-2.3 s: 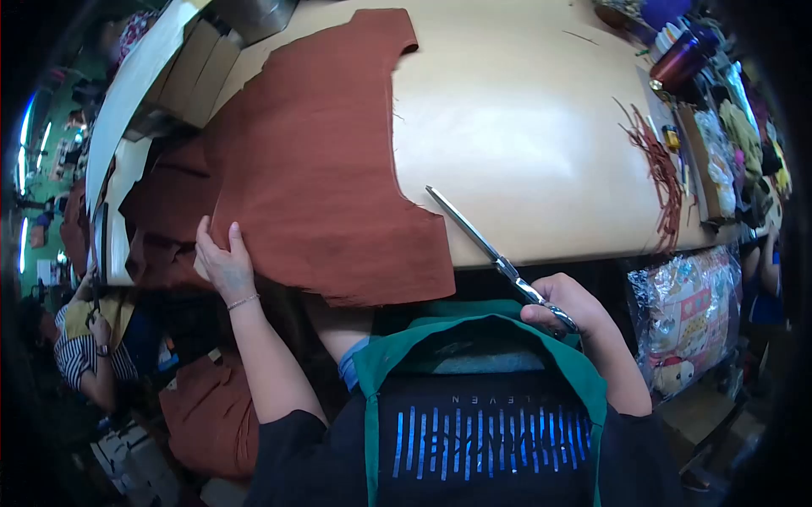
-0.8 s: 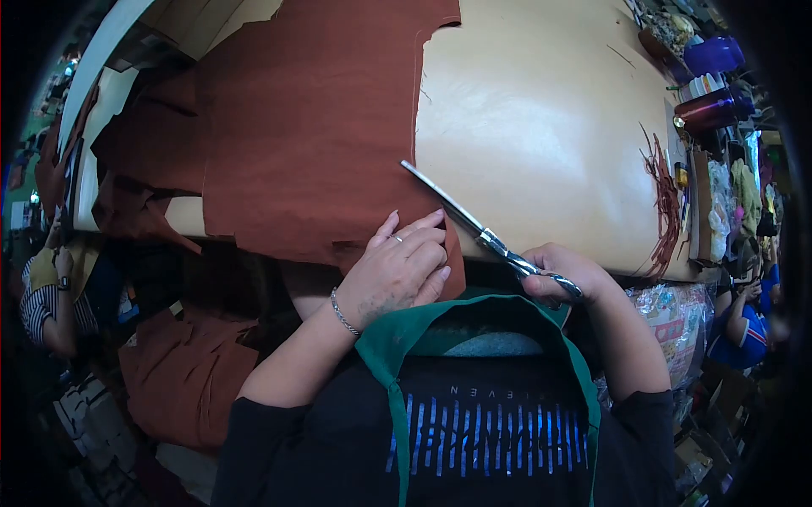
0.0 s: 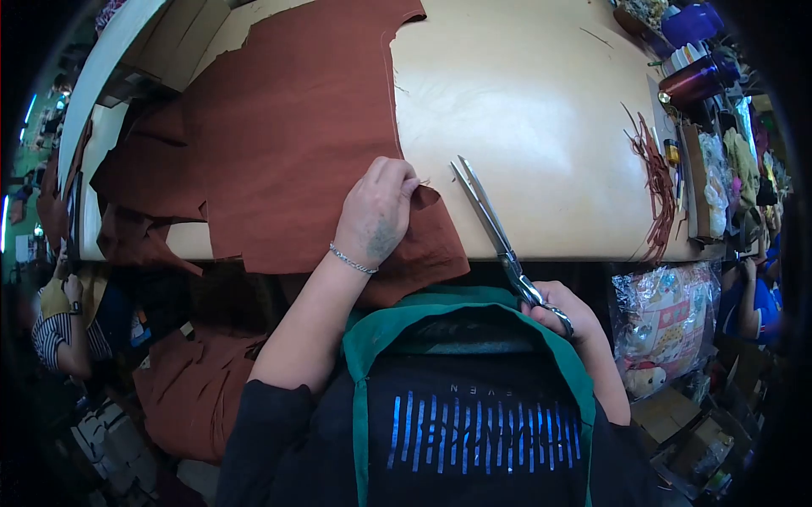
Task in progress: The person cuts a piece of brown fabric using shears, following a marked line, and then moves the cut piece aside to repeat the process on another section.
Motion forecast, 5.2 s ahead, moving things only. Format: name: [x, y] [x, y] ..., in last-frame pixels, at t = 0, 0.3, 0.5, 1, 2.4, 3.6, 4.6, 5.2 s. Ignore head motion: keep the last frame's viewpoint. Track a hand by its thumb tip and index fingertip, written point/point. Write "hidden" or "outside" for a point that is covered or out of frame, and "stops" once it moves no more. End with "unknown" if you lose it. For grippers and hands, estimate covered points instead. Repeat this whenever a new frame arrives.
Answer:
large metal shears: [510, 264] [510, 261] [519, 271] [523, 276] [537, 245] [516, 276] [536, 281] [484, 233]
large brown fabric piece: [304, 152] [300, 150] [305, 150] [304, 150] [326, 153] [362, 120] [363, 106] [346, 110]
left hand: [413, 180]/[408, 175] [400, 191]/[389, 190] [451, 232]/[427, 201] [429, 248]/[401, 229] [486, 256]/[481, 244] [290, 63]/[296, 52] [470, 243]/[481, 240] [463, 260]/[479, 251]
right hand: [527, 319]/[533, 315] [528, 318]/[534, 316] [538, 326]/[544, 321] [536, 333]/[554, 322] [571, 298]/[576, 288] [528, 333]/[537, 331] [557, 337]/[556, 335] [504, 281]/[510, 292]

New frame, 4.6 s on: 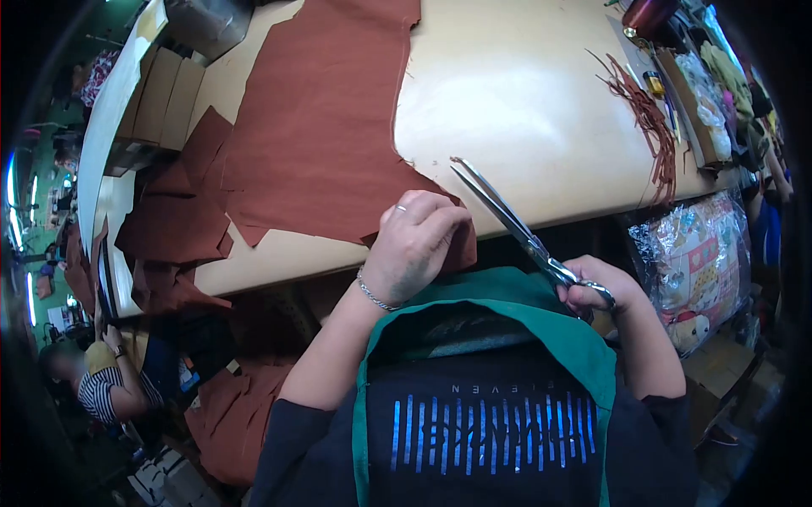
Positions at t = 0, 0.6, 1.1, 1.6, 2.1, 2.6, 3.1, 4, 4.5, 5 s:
large metal shears: [534, 246] [467, 210] [452, 204] [455, 215] [457, 214] [455, 216] [492, 218] [546, 232] [553, 244] [559, 227]
large brown fabric piece: [320, 124] [307, 131] [298, 135] [299, 134] [298, 131] [312, 134] [338, 123] [405, 123] stops
left hand: [452, 222]/[461, 216] [446, 238]/[458, 226] [438, 240]/[449, 231] [424, 248]/[433, 237] [425, 250]/[417, 203] [403, 283]/[384, 205] [444, 221]/[451, 211] [536, 203]/[535, 195] [482, 257]/[498, 193] [490, 254]/[519, 215]
right hand: [566, 299]/[571, 299] [492, 250]/[513, 264] [467, 247]/[501, 262] [466, 261]/[500, 273] [464, 259]/[500, 275] [465, 258]/[503, 278] [509, 260]/[522, 282] [538, 285]/[548, 298] [548, 289]/[549, 296] [575, 290]/[550, 280]

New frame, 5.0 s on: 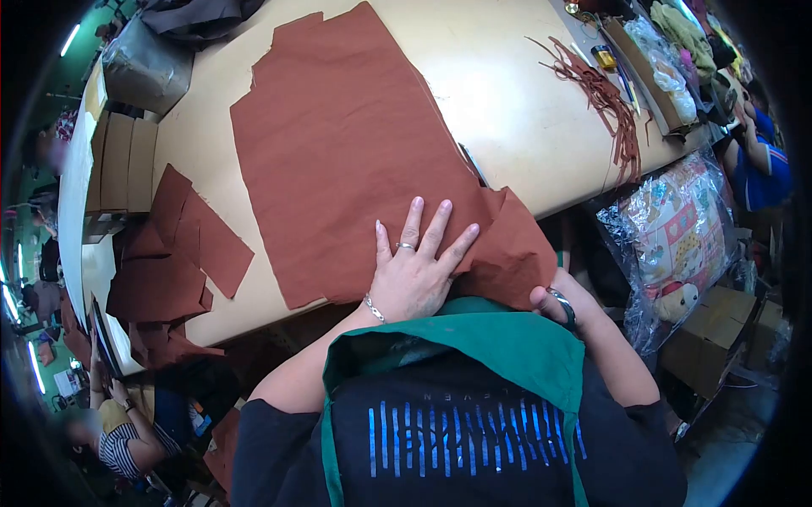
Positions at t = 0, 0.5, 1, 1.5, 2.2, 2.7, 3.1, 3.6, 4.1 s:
large metal shears: [515, 233] [516, 238] [595, 238] [548, 278] [507, 246] [508, 249] [514, 252] [525, 255] [522, 238]
large brown fabric piece: [345, 162] [351, 175] [346, 174] [349, 169] [354, 175] [356, 177] [360, 181] [376, 181] [381, 178]
left hand: [449, 272]/[472, 230] [459, 290]/[476, 247] [428, 269]/[454, 230] [434, 278]/[457, 237] [444, 305]/[468, 264] [443, 303]/[469, 262] [449, 307]/[476, 262] [465, 305]/[494, 258] [497, 327]/[509, 271]
right hand: [537, 298]/[516, 286] [544, 293]/[515, 245] [598, 289]/[595, 287] [571, 333]/[577, 329] [523, 302]/[534, 303] [520, 308]/[532, 306] [520, 310]/[531, 311] [527, 309]/[540, 312] [532, 284]/[534, 297]

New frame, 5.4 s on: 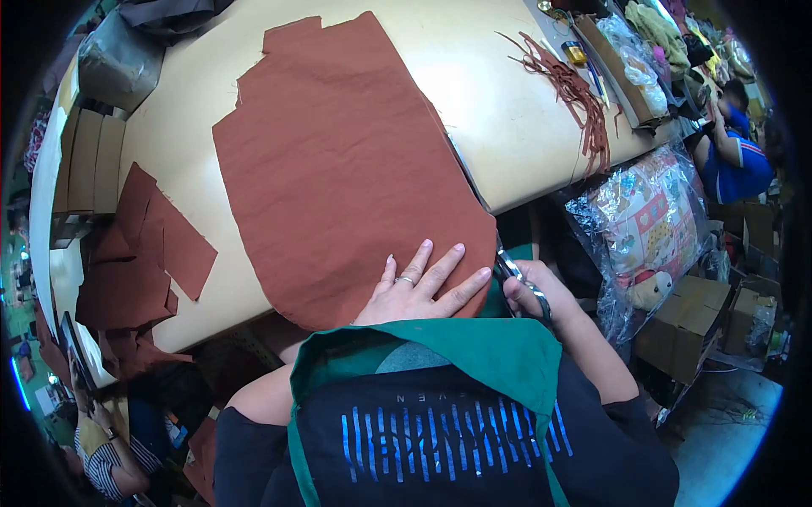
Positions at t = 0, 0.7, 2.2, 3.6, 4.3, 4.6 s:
large metal shears: [497, 238] [492, 235] [421, 229] [434, 237] [434, 236] [444, 240]
large brown fabric piece: hidden [347, 178] [265, 241] [293, 253] [302, 253] [306, 256]
right hand: [501, 285]/[506, 298] [490, 270]/[497, 287] [442, 282]/[475, 272] [465, 284]/[492, 273] [471, 280]/[491, 269] [477, 285]/[499, 278]

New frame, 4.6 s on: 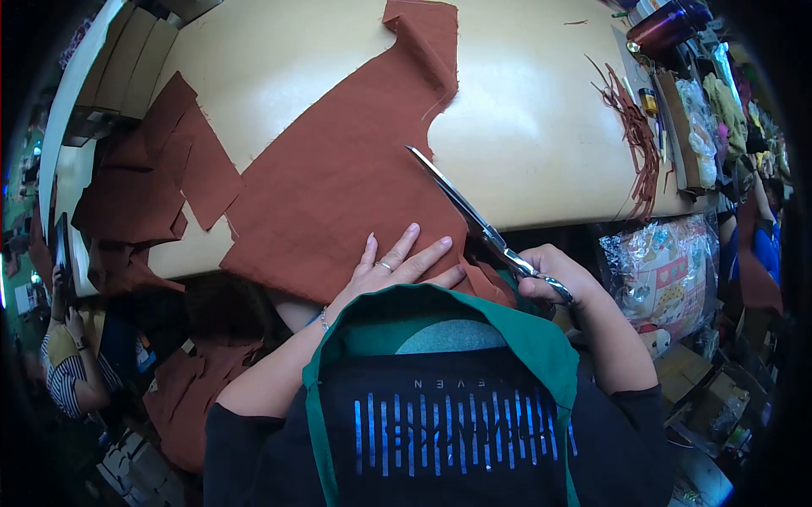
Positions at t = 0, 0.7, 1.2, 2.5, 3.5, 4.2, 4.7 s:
large metal shears: [494, 238] [510, 248] [507, 238] [521, 241] [522, 250] [528, 245] [526, 244]
large brown fabric piece: [349, 213] [404, 207] [404, 214] [429, 200] [444, 213] [471, 223] [470, 226]
left hand: [439, 323]/[458, 270] [478, 322]/[508, 284] [475, 327]/[501, 298] [445, 260]/[472, 222] [472, 286]/[498, 242] [493, 299]/[515, 255] [489, 297]/[516, 259]
right hand: [518, 292]/[531, 290] [509, 312]/[522, 312] [532, 293]/[519, 294] [540, 302]/[520, 299] [512, 306]/[512, 300] [520, 299]/[513, 290] [524, 295]/[513, 289]

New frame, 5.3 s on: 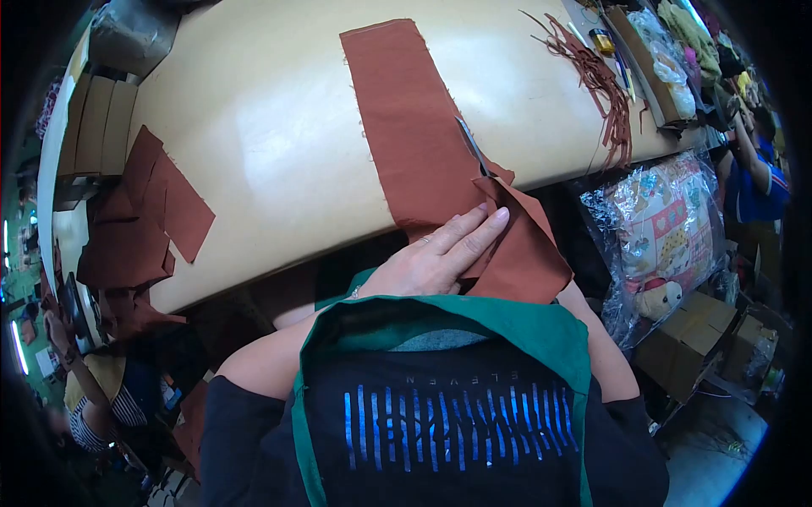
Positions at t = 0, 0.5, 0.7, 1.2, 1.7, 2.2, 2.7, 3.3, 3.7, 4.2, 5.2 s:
large metal shears: [504, 203] [505, 198] [504, 200] [501, 197] [500, 198] [497, 197] [498, 200] [498, 201] [498, 201] [498, 198] [555, 154]
large brown fabric piece: [450, 209] [458, 215] [457, 217] [454, 219] [452, 219] [454, 229] [451, 233] [451, 236] [452, 241] [447, 239] [335, 204]
left hand: [462, 274]/[500, 220] [467, 302]/[512, 237] [471, 305]/[511, 238] [467, 307]/[506, 242] [478, 307]/[510, 242] [483, 330]/[511, 256] [479, 329]/[508, 264] [481, 336]/[510, 267] [479, 339]/[513, 276] [475, 336]/[509, 274] [250, 207]/[272, 191]
right hand: [509, 267]/[492, 259] [514, 260]/[496, 254] [514, 264]/[496, 259] [515, 263]/[498, 255] [514, 266]/[496, 262] [512, 253]/[492, 243] [521, 253]/[498, 252] [506, 262]/[487, 258] [510, 255]/[490, 249] [510, 253]/[493, 245] [567, 155]/[544, 196]

